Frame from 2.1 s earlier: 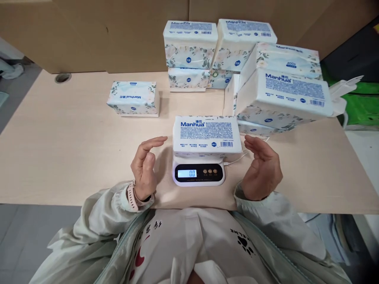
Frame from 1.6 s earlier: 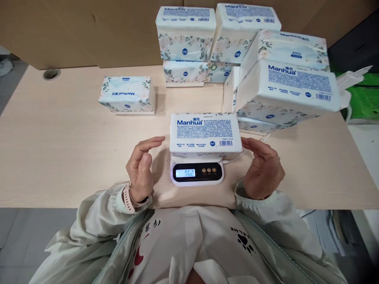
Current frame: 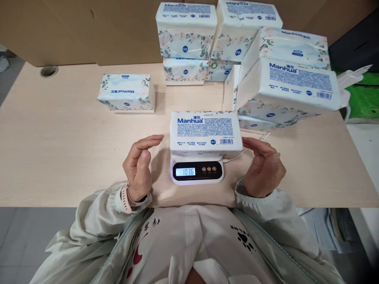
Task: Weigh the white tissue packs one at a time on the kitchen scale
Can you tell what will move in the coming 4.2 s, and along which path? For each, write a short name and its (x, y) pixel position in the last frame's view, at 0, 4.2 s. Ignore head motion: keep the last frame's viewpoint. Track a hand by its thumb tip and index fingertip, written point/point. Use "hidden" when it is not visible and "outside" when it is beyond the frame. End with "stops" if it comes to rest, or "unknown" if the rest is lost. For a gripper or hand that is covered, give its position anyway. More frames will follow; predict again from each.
white Manhua tissue pack: (187, 30) (200, 130)
right hand: (273, 155)/(244, 139) (222, 167)/(228, 136)

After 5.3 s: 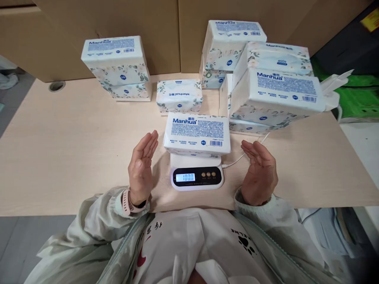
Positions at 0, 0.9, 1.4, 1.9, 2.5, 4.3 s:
left hand: (138, 158)/(150, 135) (135, 156)/(149, 135) (135, 157)/(151, 136) (136, 157)/(153, 137) (141, 161)/(156, 137) (128, 126)/(157, 103)
right hand: (269, 164)/(253, 145) (266, 164)/(254, 146) (269, 166)/(246, 152) (269, 166)/(241, 158) (269, 168)/(241, 157) (229, 126)/(218, 99)

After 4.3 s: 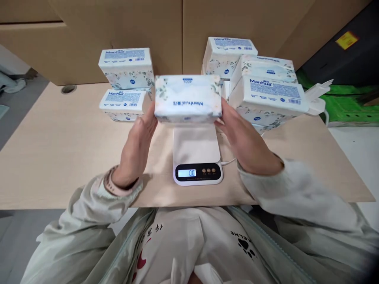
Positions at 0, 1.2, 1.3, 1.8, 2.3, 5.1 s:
white Manhua tissue pack: (188, 99) (111, 87) stops
left hand: (144, 117)/(166, 102) (141, 141)/(159, 133) (142, 142)/(159, 133) (142, 142)/(159, 133) (145, 144)/(163, 134) (151, 151)/(158, 125)
right hand: (227, 121)/(218, 100) (263, 155)/(242, 140) (262, 155)/(240, 140) (266, 154)/(240, 142) (261, 155)/(235, 144) unknown

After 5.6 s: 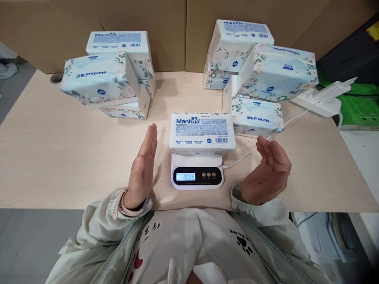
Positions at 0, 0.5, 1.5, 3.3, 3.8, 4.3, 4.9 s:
white Manhua tissue pack: (257, 115) (257, 115) (257, 115) (257, 115) (256, 119) (273, 115) (200, 140)
left hand: (136, 154)/(155, 127) (134, 153)/(155, 128) (132, 152)/(156, 129) (104, 137)/(53, 117) (241, 99)/(238, 101) unknown
right hand: (279, 173)/(275, 145) (283, 173)/(273, 144) (282, 172)/(270, 143) (151, 150)/(143, 138) (294, 121)/(281, 116) (309, 148)/(304, 118) (252, 153)/(245, 130)

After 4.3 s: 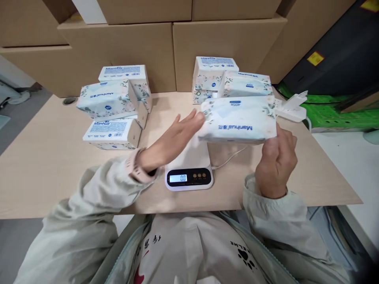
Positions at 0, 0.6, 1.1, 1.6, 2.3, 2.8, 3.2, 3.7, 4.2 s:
white Manhua tissue pack: (238, 119) (187, 142) (187, 142) (187, 142) (187, 142) (119, 129) (92, 119) (96, 118) (96, 118)
right hand: (264, 140)/(260, 120) (229, 151)/(224, 133) (240, 150)/(226, 137) (240, 150)/(222, 140) (238, 150)/(219, 141) (148, 159)/(143, 126) (115, 130)/(119, 114) (294, 94)/(279, 89) (271, 109)/(258, 85)

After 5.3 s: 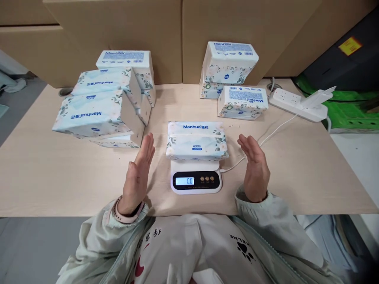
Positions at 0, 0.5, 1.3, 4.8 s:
white Manhua tissue pack: (243, 102) (243, 102) (243, 102) (203, 137)
left hand: (129, 158)/(153, 135) (127, 159)/(152, 137) (129, 157)/(156, 139) (158, 159)/(174, 133)
right hand: (251, 162)/(250, 137) (266, 160)/(247, 141) (269, 159)/(245, 142) (237, 164)/(229, 130)

